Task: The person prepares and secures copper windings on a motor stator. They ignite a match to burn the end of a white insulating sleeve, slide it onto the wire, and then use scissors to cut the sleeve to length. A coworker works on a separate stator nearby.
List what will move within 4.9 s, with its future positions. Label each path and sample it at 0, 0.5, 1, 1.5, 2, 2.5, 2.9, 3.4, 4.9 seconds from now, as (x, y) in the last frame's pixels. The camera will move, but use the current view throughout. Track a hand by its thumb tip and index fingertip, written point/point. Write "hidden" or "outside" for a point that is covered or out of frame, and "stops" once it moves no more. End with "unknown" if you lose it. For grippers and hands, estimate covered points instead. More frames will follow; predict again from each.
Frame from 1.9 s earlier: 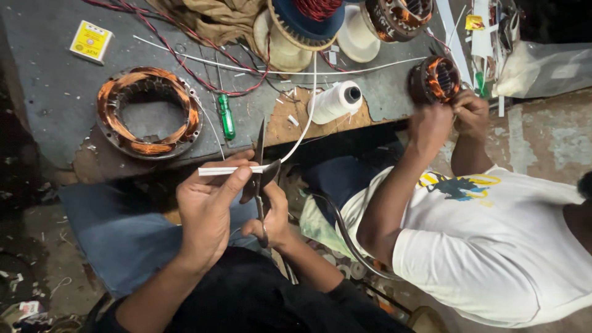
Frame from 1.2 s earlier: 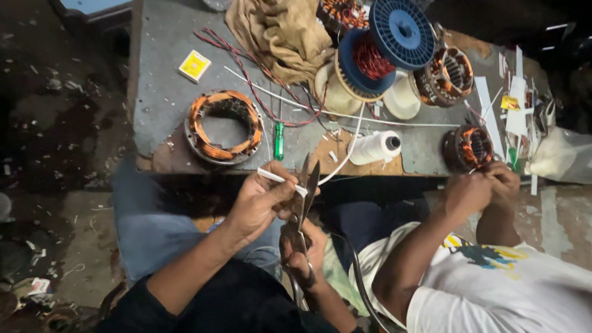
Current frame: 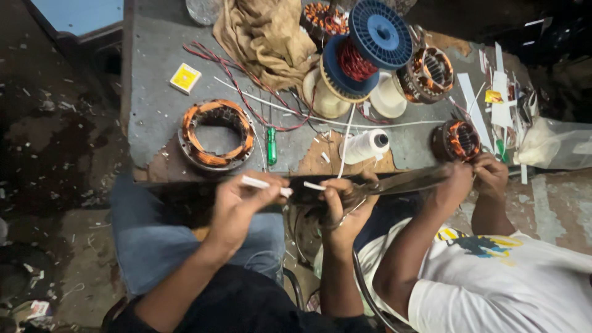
large metal scissors: (375, 188) (349, 192) (350, 188) (344, 184) (300, 235) (290, 201) (297, 201) (370, 217) (344, 186)
long white insulating sleeve: (347, 139) (347, 139) (347, 139) (347, 139) (332, 159) (344, 154) (345, 150) (304, 127) (304, 127)
bundle of short white sleeves: (265, 186) (273, 183) (276, 181) (277, 181) (263, 172) (268, 182) (273, 178) (277, 171) (278, 174)
left hand: (277, 190)/(282, 186) (282, 188)/(285, 180) (282, 189)/(286, 180) (285, 190)/(287, 179) (274, 177)/(278, 170) (280, 186)/(282, 177) (284, 182)/(283, 175) (286, 177)/(288, 168) (289, 178)/(292, 169)
right hand: (325, 188)/(360, 171) (307, 193)/(337, 179) (305, 193)/(336, 177) (303, 190)/(333, 174) (283, 263)/(297, 217) (273, 244)/(276, 189) (285, 242)/(280, 197) (324, 211)/(354, 191) (315, 183)/(348, 166)

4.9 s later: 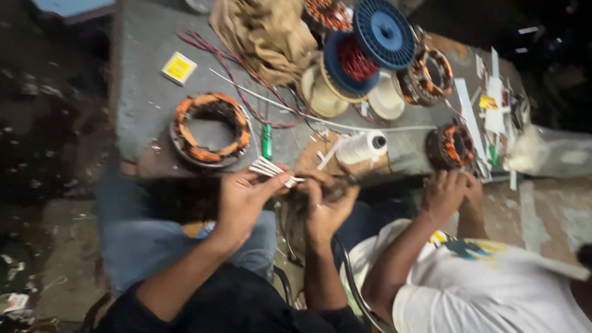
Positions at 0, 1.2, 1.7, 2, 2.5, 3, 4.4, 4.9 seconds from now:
large metal scissors: (339, 186) (288, 197) (309, 176) (305, 123) stops
bundle of short white sleeves: (272, 171) (266, 175) (253, 184) (244, 189) (266, 194) (243, 171) hidden (214, 84)
short white sleeve piece: hidden hidden hidden hidden hidden (283, 157) (273, 50) (271, 196)
short white sleeve piece: hidden hidden hidden hidden hidden (290, 145) (277, 48) (277, 192)
left hand: (283, 177)/(286, 167) (280, 178)/(281, 169) (264, 186)/(266, 177) (257, 193)/(259, 183) (270, 202)/(267, 167) (257, 175)/(254, 153) (208, 66)/(213, 42) (240, 218)/(247, 210)
right hand: (309, 182)/(343, 166) (266, 233)/(274, 185) (280, 196)/(307, 167) (288, 156)/(320, 130) (271, 201)/(272, 189) (283, 149)/(281, 144) (280, 64)/(283, 54) (274, 205)/(275, 197)

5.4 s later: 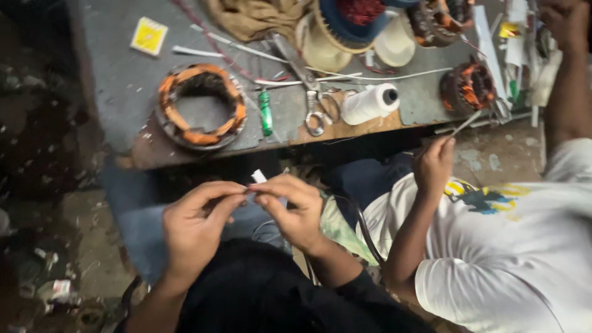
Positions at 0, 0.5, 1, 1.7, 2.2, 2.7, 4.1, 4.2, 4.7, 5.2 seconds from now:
short white sleeve piece: (256, 179) (269, 212) (299, 206) (286, 217) (285, 211) (286, 209) (269, 196) (267, 195) (263, 214) hidden
short white sleeve piece: (261, 176) (273, 213) (325, 193) (316, 192) (310, 192) (306, 195) (271, 191) (270, 191) (266, 212) hidden
red and black lead wire: (246, 190) (215, 222) (272, 227) (260, 219) (260, 219) (272, 217) (295, 185) (295, 180) (256, 217) (248, 198)
left hand: (234, 200)/(233, 191) (208, 228)/(212, 222) (261, 232)/(262, 229) (257, 223)/(260, 213) (256, 223)/(260, 215) (256, 222)/(261, 214) (251, 211)/(245, 190) (253, 212)/(246, 184) (255, 220)/(258, 212) (237, 202)/(243, 194)
right hand: (261, 195)/(257, 185) (267, 209)/(264, 208) (309, 201)/(313, 194) (281, 227)/(286, 209) (296, 201)/(300, 190) (291, 203)/(298, 193) (254, 207)/(255, 197) (256, 207)/(256, 195) (267, 206)/(258, 201) (308, 124)/(316, 85)

